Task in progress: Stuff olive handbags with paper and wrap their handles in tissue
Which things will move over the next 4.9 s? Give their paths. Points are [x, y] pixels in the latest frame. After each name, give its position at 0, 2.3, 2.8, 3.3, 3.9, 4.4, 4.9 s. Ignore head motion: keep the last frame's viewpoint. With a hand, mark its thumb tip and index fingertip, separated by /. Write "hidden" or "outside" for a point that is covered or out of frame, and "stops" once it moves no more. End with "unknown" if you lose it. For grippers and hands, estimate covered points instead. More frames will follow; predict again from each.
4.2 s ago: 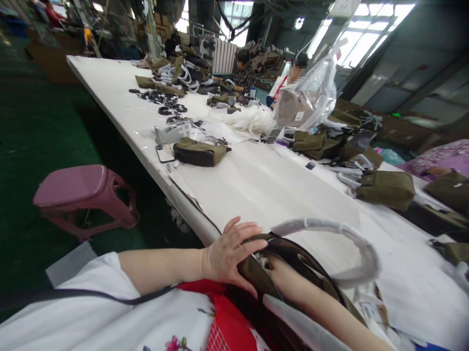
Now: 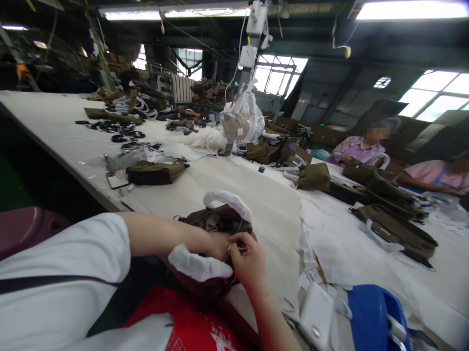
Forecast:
olive handbag with wrapped handles and charm: [210, 253] [175, 200] [147, 171] [155, 177] stops
large beige paper sheet: [242, 200] [242, 200] [242, 200] [242, 200] [242, 200] [229, 220] [233, 220]
left hand: [235, 260]/[238, 259] [127, 183]/[139, 188] [97, 158]/[105, 164] [133, 174]/[118, 171] [246, 281]/[246, 276] [254, 299]/[253, 300] unknown

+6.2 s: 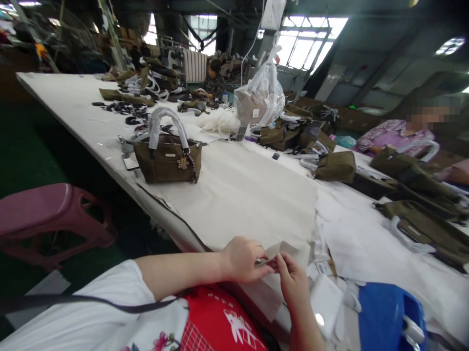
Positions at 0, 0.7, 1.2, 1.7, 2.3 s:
left hand: [272, 272]/[267, 263] [283, 265]/[279, 279] [289, 281]/[285, 285] [282, 287]/[280, 290] [264, 264]/[266, 267]
right hand: [276, 255]/[270, 259] [283, 272]/[277, 282] [283, 282]/[279, 291] [279, 289]/[278, 298] [314, 292]/[298, 299]

